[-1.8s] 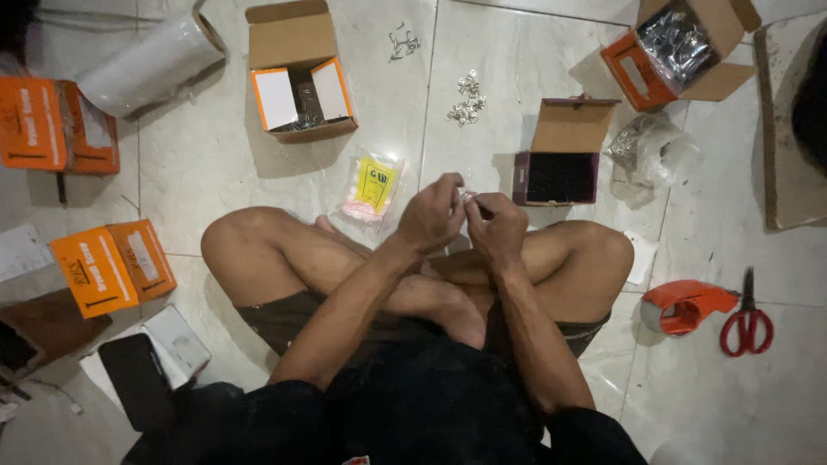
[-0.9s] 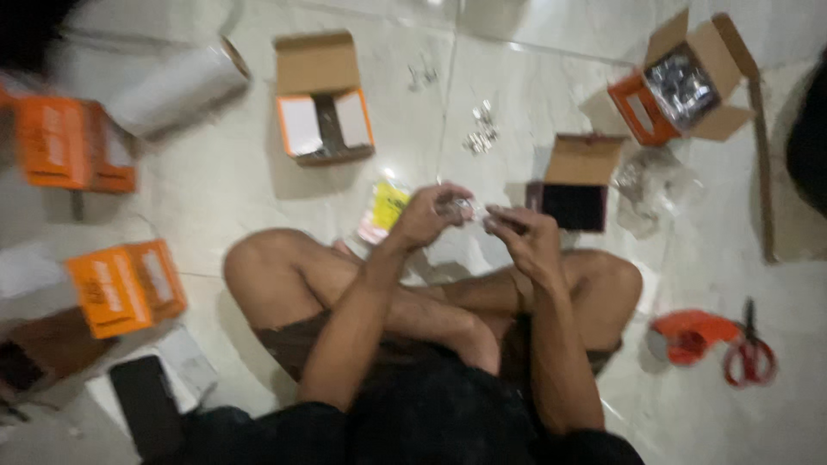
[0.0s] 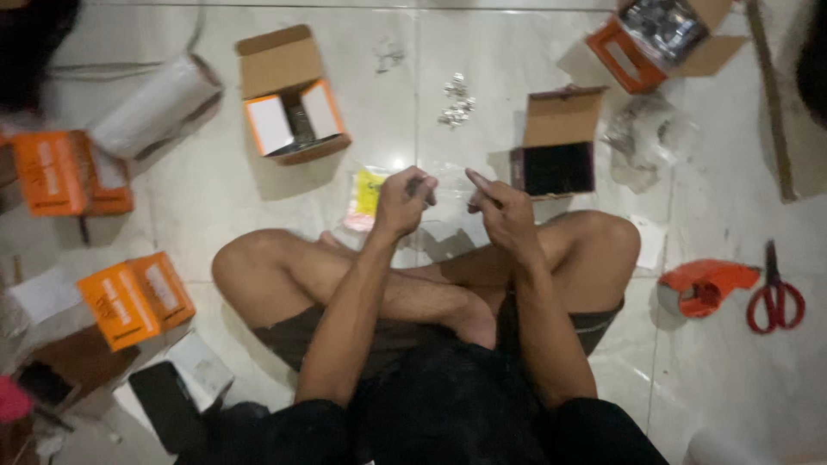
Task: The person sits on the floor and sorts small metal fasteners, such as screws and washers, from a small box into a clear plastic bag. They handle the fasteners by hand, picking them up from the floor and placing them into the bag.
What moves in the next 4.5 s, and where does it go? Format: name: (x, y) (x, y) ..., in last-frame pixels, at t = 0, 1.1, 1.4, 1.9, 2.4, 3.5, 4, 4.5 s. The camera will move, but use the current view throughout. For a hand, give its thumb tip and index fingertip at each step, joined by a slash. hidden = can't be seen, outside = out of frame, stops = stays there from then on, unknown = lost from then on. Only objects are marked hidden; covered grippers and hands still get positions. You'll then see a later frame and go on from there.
small clear plastic bag: (448, 185) (440, 191) (408, 159) (407, 149) (411, 155) stops
pinch of silver washers: hidden hidden hidden (456, 123) (457, 127) (421, 144) (416, 151) (424, 158)
left hand: (435, 180)/(433, 185) (457, 186)/(445, 178) (420, 155)/(404, 154) (421, 145)/(407, 140) (424, 151)/(414, 148) (421, 147)/(414, 145) stops
right hand: (476, 194)/(467, 174) (446, 188)/(442, 181) (447, 122)/(453, 111) (458, 118)/(454, 114) (460, 124)/(461, 121) (414, 153)/(423, 148) (417, 160)/(422, 155) (406, 179)/(412, 149)

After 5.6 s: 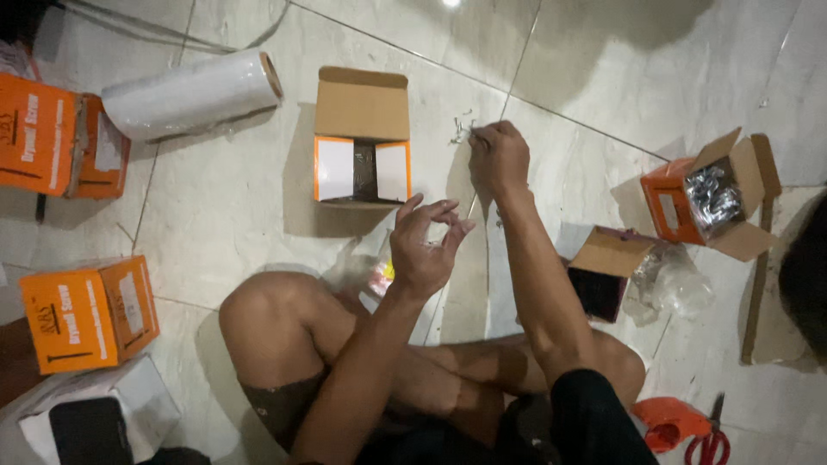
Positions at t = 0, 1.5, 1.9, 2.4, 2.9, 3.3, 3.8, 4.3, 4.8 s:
small clear plastic bag: (437, 235) (353, 233) (374, 236) (451, 267) (478, 284) (485, 285) (485, 281) (467, 264) (493, 291)
bunch of black screws: hidden hidden hidden hidden (585, 281) (596, 300) (568, 296) (492, 273) (504, 295)
left hand: (474, 224)/(456, 205) (398, 213)/(378, 204) (417, 220)/(395, 206) (491, 268)/(482, 244) (510, 291)/(504, 270) (519, 293)/(513, 272) (522, 286)/(516, 266) (503, 258)/(495, 238) (513, 279)/(520, 262)
right hand: (475, 136)/(476, 129) (459, 274)/(451, 268) (466, 279)/(461, 263) (559, 306)/(571, 286) (559, 296)/(564, 284) (592, 294)/(595, 286) (568, 303)/(570, 289) (502, 273)/(501, 268) (512, 300)/(508, 298)

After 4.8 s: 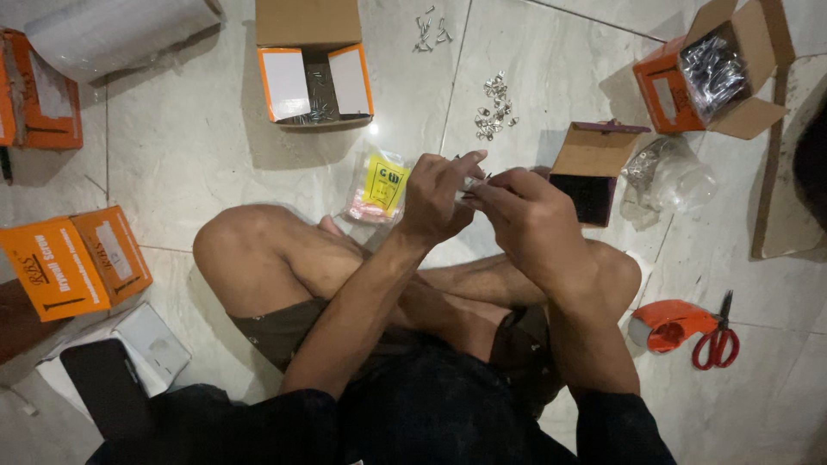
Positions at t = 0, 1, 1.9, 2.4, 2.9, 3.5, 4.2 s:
small clear plastic bag: (463, 190) (442, 181) (434, 167) (429, 164) (441, 196) (459, 187) (455, 183)
left hand: (484, 176)/(486, 153) (479, 165)/(457, 135) (470, 151)/(439, 118) (466, 147)/(434, 114) (473, 181)/(466, 175) (474, 170)/(457, 129) (478, 183)/(444, 126)
right hand: (479, 193)/(474, 190) (493, 186)/(490, 179) (472, 200)/(469, 198) (460, 179)/(463, 177) (469, 178)/(471, 166) (478, 192)/(474, 193) (478, 192)/(466, 198)

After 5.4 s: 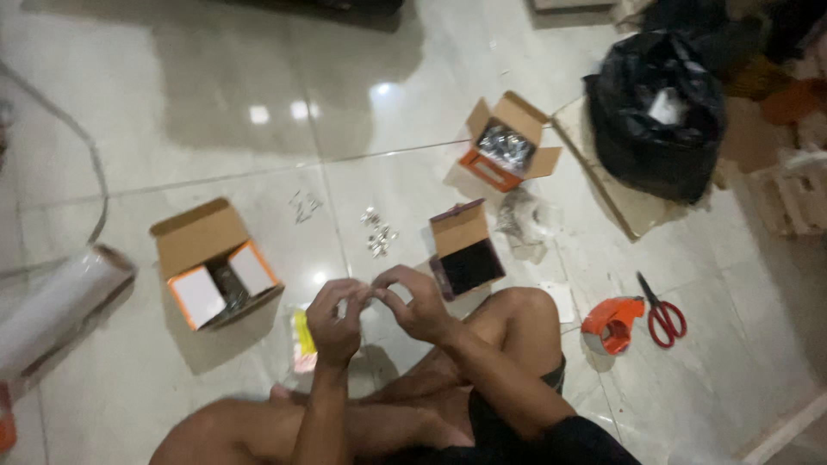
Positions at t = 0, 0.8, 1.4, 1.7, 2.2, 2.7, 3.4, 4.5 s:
small clear plastic bag: (360, 300) (379, 301) (381, 300) (390, 308) (534, 210) (518, 208) hidden hidden
small clear plastic bag: hidden hidden hidden hidden hidden hidden (336, 340) (366, 305)
pack of bags with yellow label: (304, 340) (304, 340) (304, 340) (304, 340) (304, 340) (304, 340) (319, 329) (316, 315)
left hand: (368, 287)/(363, 293) (366, 289)/(367, 290) (377, 293)/(375, 288) (381, 298)/(381, 295) (386, 298)/(378, 275) (387, 295)/(380, 273) (318, 338)/(285, 315) (306, 325)/(278, 312)
right hand: (374, 289)/(375, 286) (389, 287)/(393, 291) (387, 294)/(391, 290) (390, 298)/(394, 295) (520, 202)/(521, 198) (500, 195)/(502, 197) (348, 340)/(335, 329) (374, 296)/(371, 289)

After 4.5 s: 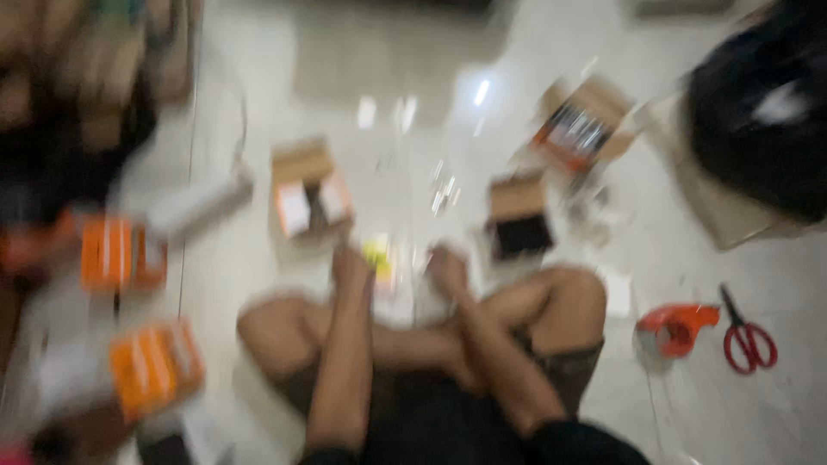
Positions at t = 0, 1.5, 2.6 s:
small clear plastic bag: (424, 264) (436, 281) (434, 225)
left hand: (370, 269)/(350, 252) (434, 270)/(423, 280) (444, 239)/(420, 200)
right hand: (432, 256)/(431, 251) (452, 273)/(454, 273) (429, 226)/(430, 216)

